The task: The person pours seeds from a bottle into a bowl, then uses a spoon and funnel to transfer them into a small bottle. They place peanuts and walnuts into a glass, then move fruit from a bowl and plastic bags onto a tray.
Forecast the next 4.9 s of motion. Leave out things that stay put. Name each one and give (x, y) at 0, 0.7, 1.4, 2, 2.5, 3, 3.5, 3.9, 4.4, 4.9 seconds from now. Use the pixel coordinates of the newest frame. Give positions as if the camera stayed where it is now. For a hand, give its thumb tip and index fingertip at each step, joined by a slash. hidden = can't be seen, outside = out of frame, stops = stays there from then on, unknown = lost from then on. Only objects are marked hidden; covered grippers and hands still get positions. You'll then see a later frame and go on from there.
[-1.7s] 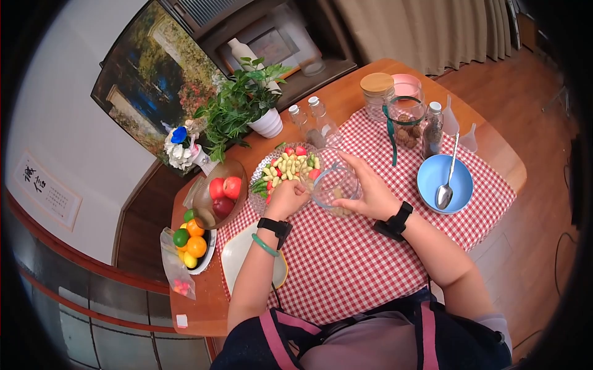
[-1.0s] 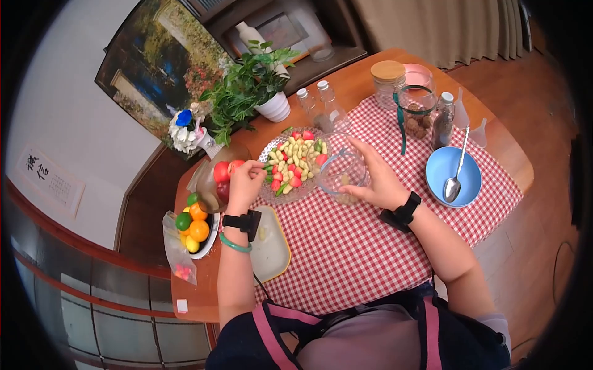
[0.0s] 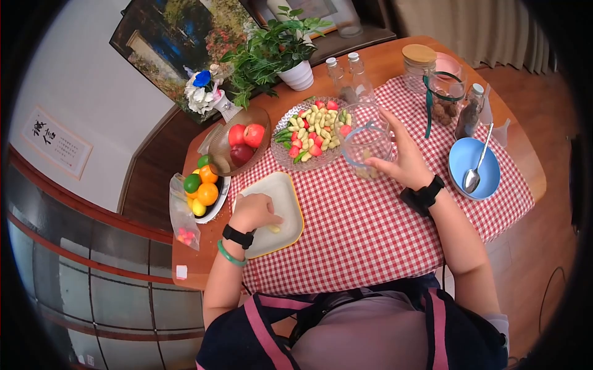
peanut in shell: (275, 228) (263, 203) (248, 171) (287, 133) hidden hidden hidden hidden hidden hidden
left hand: (279, 225)/(269, 217) (264, 229)/(261, 224) (250, 173)/(248, 168) (288, 140)/(284, 131) (327, 119)/(323, 118) (328, 146)/(324, 141) (348, 96)/(348, 90) (336, 137)/(334, 135) (329, 122)/(325, 119) (335, 107)/(330, 100)

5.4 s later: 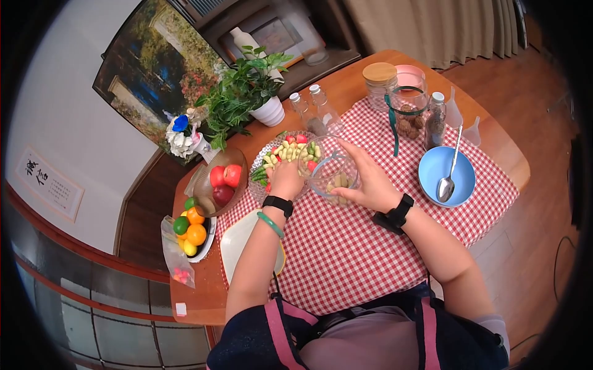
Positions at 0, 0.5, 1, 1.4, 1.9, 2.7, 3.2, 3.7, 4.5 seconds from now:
left hand: (304, 174)/(300, 169) (289, 146)/(285, 141) (288, 169)/(284, 163) (303, 180)/(299, 177) (294, 141)/(289, 135) (281, 182)/(275, 181) (279, 169)/(270, 165) (285, 158)/(281, 155) (283, 160)/(277, 160)

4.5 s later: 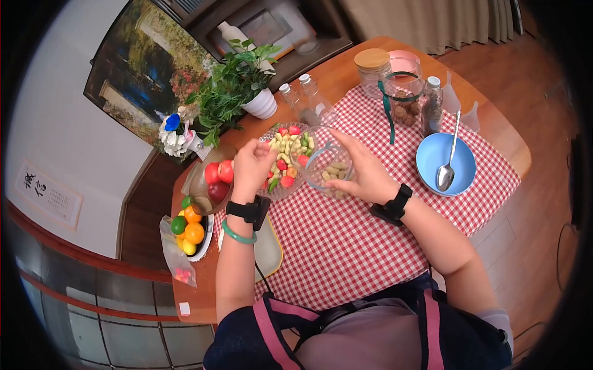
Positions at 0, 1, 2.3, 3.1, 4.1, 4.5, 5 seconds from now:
clear glass with blue band: (330, 167) (310, 187) stops
left hand: (275, 153)/(269, 153) (260, 178)/(260, 175) (272, 185)/(266, 181) (283, 171)/(272, 174) (282, 220)/(275, 218) (286, 259)/(286, 250) (283, 257)/(283, 249)
right hand: (330, 183)/(334, 132) (323, 144)/(319, 136) (281, 151)/(282, 151) (302, 141)/(302, 138) (306, 157)/(300, 151) stops

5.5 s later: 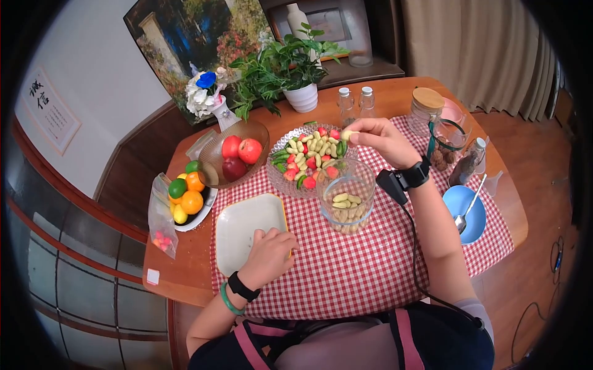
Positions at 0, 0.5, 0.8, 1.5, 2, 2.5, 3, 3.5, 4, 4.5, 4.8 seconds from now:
peanut in shell: hidden hidden hidden (329, 162) (352, 181) hidden hidden hidden hidden hidden hidden
left hand: (292, 259)/(294, 250) (306, 209)/(302, 201) (315, 169)/(312, 167) (327, 170)/(320, 165) (346, 191)/(339, 175) (307, 162)/(301, 162) (316, 167)/(312, 164) (318, 169)/(312, 165) (312, 173)/(307, 168) (330, 151)/(325, 147) (338, 167)/(331, 160)
right hand: (351, 141)/(342, 138) (348, 144)/(346, 141) (352, 154)/(355, 139) (351, 161)/(352, 149) (340, 162)/(335, 155) (337, 166)/(339, 161) (336, 173)/(336, 165) (336, 176)/(337, 168) (351, 137)/(341, 138) (346, 142)/(345, 139) (343, 158)/(342, 156)

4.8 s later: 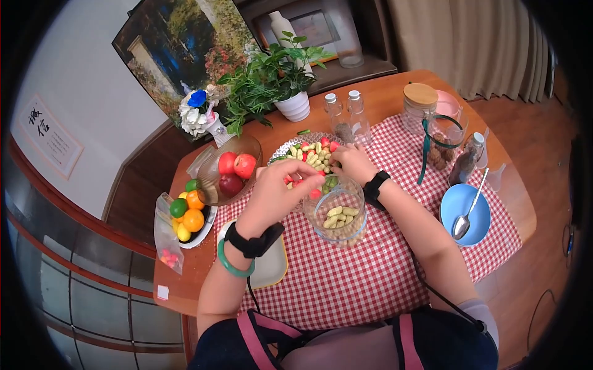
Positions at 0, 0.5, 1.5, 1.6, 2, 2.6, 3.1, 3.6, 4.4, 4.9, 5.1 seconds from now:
peanut in shell: hidden hidden (321, 150) (315, 146) (326, 186) hidden hidden hidden hidden hidden hidden
left hand: (321, 182)/(314, 175) (309, 184)/(309, 179) (306, 182)/(302, 177) (307, 181)/(302, 179) (306, 181)/(304, 178) (327, 190)/(324, 174) (315, 189)/(312, 183) (315, 192)/(312, 186) (318, 174)/(318, 165) (286, 185)/(282, 183) (288, 183)/(282, 182)
right hand: (335, 167)/(334, 165) (335, 172)/(331, 170) (329, 150)/(323, 145) (323, 147)/(316, 142) (331, 180)/(320, 178) (332, 164)/(328, 160) (334, 178)/(329, 171) (332, 179)/(330, 176) stops

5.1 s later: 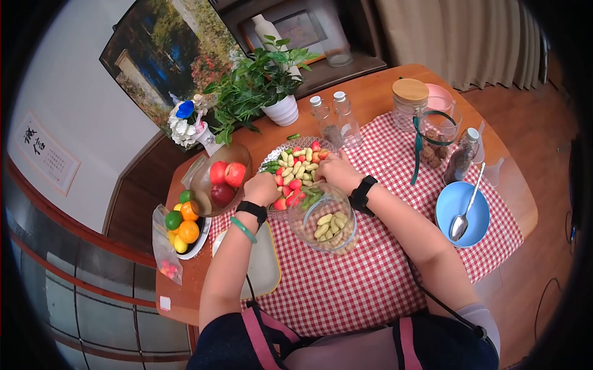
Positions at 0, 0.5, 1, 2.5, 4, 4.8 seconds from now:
left hand: (278, 191)/(272, 190) (300, 186)/(298, 179) (297, 175)/(292, 172) (302, 185)/(301, 182) (293, 183)/(293, 176) (305, 178)/(307, 178)
right hand: (321, 184)/(321, 182) (316, 151)/(309, 147) (312, 168)/(301, 166) (315, 165)/(314, 162) (316, 185)/(311, 181) (322, 180)/(321, 179)

